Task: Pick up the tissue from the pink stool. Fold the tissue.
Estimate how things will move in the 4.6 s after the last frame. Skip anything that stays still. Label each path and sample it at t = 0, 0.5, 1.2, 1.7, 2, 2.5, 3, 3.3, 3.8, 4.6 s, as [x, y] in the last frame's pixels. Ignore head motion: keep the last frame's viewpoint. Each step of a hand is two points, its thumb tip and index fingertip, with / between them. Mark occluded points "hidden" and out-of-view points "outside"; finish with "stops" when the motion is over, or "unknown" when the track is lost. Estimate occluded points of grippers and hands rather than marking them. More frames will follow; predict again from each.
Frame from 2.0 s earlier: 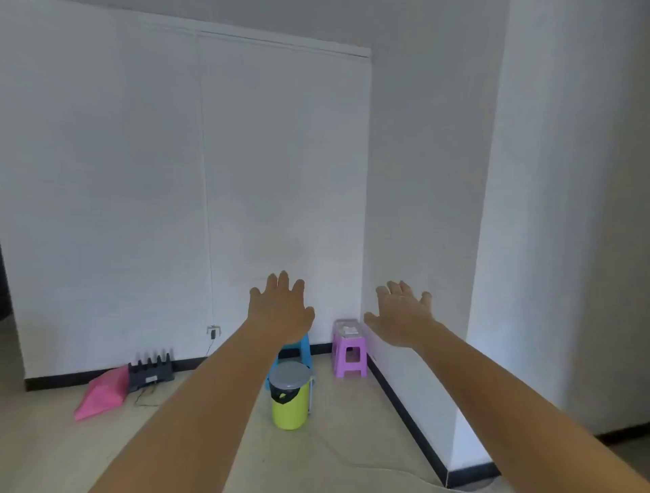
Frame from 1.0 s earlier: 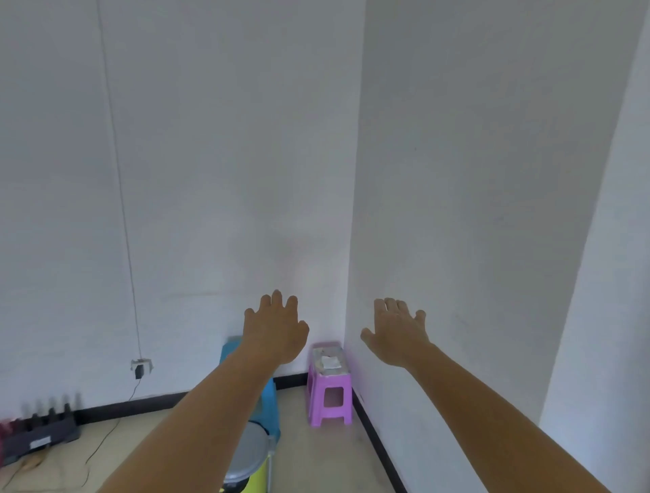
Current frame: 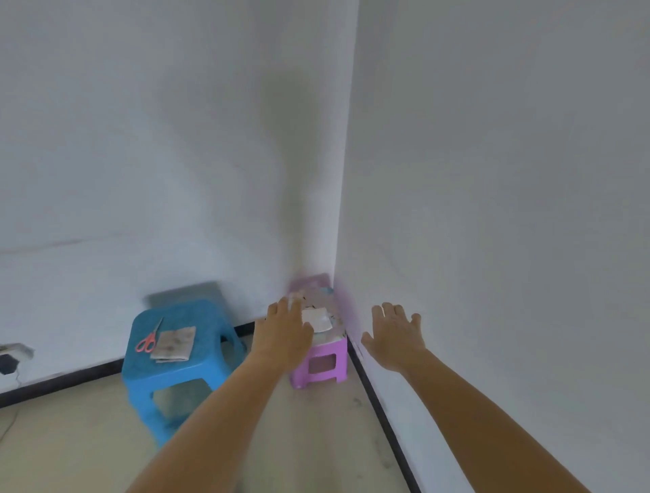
white tissue: [317, 319] [317, 319] [317, 319] [326, 306] [353, 269] [425, 322] outside hidden hidden hidden
left hand: [305, 317]/[298, 294] [301, 303]/[298, 299] [309, 337]/[312, 331] [321, 302]/[322, 303] [347, 241]/[347, 252] [424, 297]/[454, 285] outside unknown
right hand: [366, 328]/[374, 311] [343, 309]/[348, 306] [329, 336]/[326, 327] [336, 300]/[335, 302] [365, 257]/[364, 266] [437, 326]/[467, 319] outside unknown

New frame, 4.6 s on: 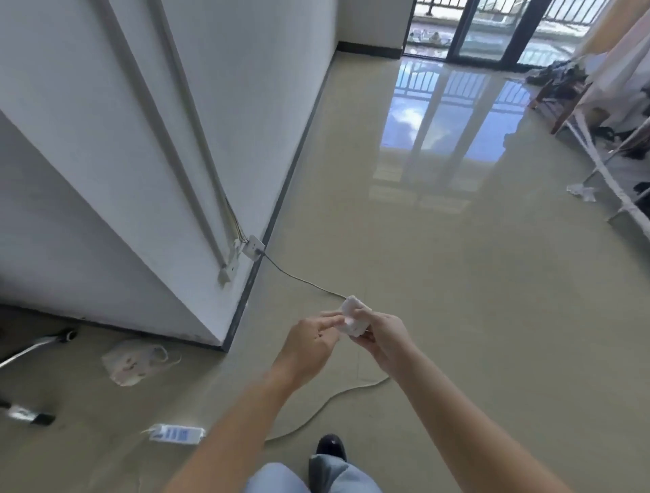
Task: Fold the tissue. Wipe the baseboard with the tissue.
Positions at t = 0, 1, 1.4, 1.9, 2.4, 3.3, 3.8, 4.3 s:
white tissue: [353, 316] [257, 337] [234, 351] [227, 349] [224, 358] [234, 331] [225, 359] [232, 347]
left hand: [333, 329]/[348, 314] [226, 335]/[212, 340] [221, 332]/[223, 335] [221, 346]/[217, 342] [218, 352]/[213, 340] [218, 357]/[212, 342] [221, 356]/[212, 341] [223, 355]/[214, 341]
right hand: [353, 318]/[348, 317] [256, 334]/[259, 332] [235, 347]/[237, 349] [228, 343]/[227, 346] [226, 352]/[223, 354] [237, 328]/[234, 328] [230, 352]/[225, 355] [236, 342]/[231, 345]

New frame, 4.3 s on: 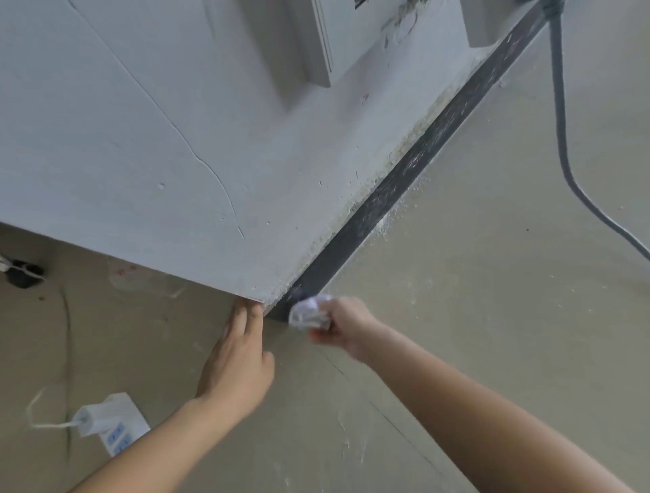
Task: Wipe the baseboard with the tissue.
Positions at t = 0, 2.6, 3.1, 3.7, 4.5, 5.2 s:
white tissue: [309, 313] [383, 213] [365, 220] [379, 196] [381, 219] [368, 237]
left hand: [262, 342]/[255, 289] [302, 261]/[330, 218] [301, 260]/[331, 218] [302, 260]/[331, 218] [306, 260]/[334, 222] [306, 259]/[333, 215]
right hand: [319, 312]/[307, 310] [384, 213]/[383, 212] [373, 214]/[370, 209] [387, 195]/[377, 194] [388, 222]/[379, 216] [377, 238]/[368, 234]

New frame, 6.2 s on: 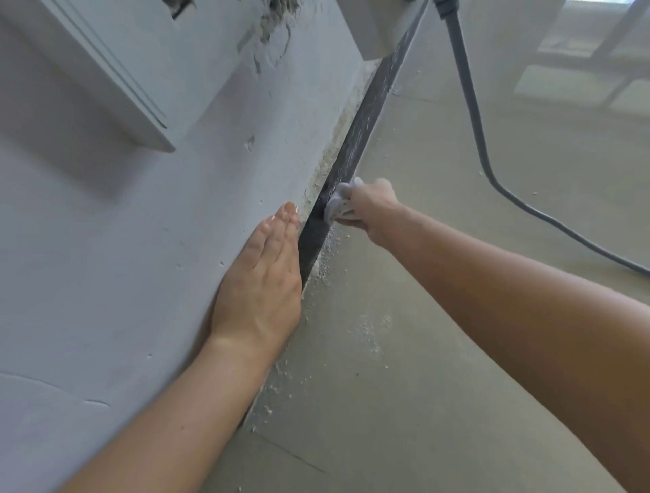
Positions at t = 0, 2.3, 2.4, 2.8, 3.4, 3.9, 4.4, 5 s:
white tissue: [342, 203] hidden [353, 200] outside outside outside [427, 112] [381, 165]
left hand: [289, 271]/[305, 215] [293, 266]/[299, 210] [295, 264]/[305, 204] [520, 154]/[472, 101] outside outside [415, 94]/[380, 57] [424, 24]/outside

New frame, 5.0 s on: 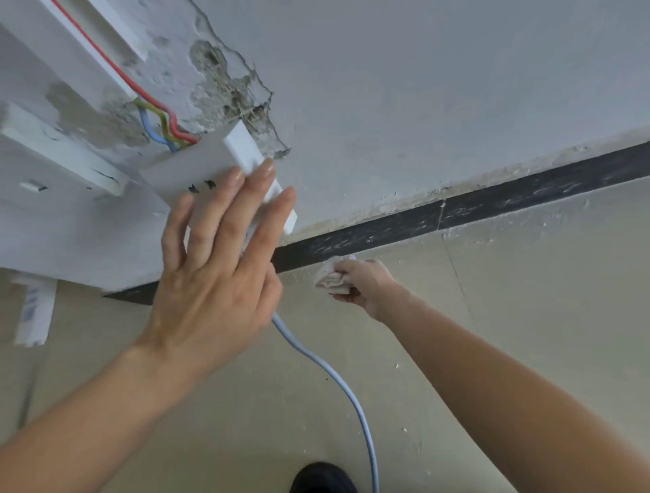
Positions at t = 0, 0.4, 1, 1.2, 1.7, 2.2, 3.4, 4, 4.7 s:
white tissue: [333, 275] [307, 261] [289, 271] [313, 258] [322, 277] [346, 242] [330, 262] [426, 243] [495, 232]
left hand: [256, 253]/[277, 186] [275, 236]/[282, 170] [275, 244]/[280, 179] [276, 242]/[281, 175] [307, 194]/[337, 110] [347, 104]/[446, 17] [345, 140]/[431, 15] [352, 150]/[426, 20] [354, 156]/[413, 27]
right hand: [334, 267]/[334, 270] [313, 259]/[307, 255] [293, 269]/[290, 262] [320, 261]/[316, 251] [327, 271]/[319, 272] [350, 244]/[342, 239] [337, 257]/[332, 259] [435, 239]/[426, 238] [500, 233]/[495, 229]

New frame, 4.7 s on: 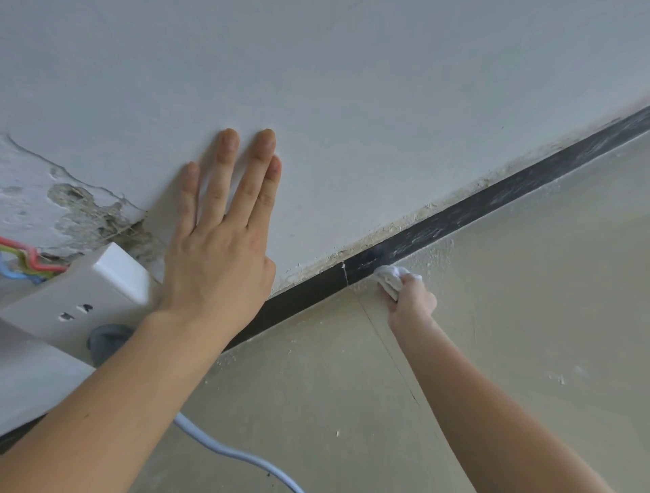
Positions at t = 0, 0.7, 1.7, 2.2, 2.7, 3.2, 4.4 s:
white tissue: [393, 280] [384, 278] [366, 293] [368, 276] [378, 277] [457, 236] [387, 260]
left hand: [245, 248]/[265, 151] [242, 246]/[264, 149] [343, 199]/[361, 120] [342, 206]/[364, 125] [375, 202]/[360, 128] [361, 201]/[354, 127] [357, 202]/[360, 128]
right hand: [396, 280]/[393, 277] [390, 278]/[381, 276] [361, 288]/[363, 290] [374, 272]/[370, 268] [383, 271]/[376, 272] [459, 232]/[450, 229] [391, 258]/[382, 257]

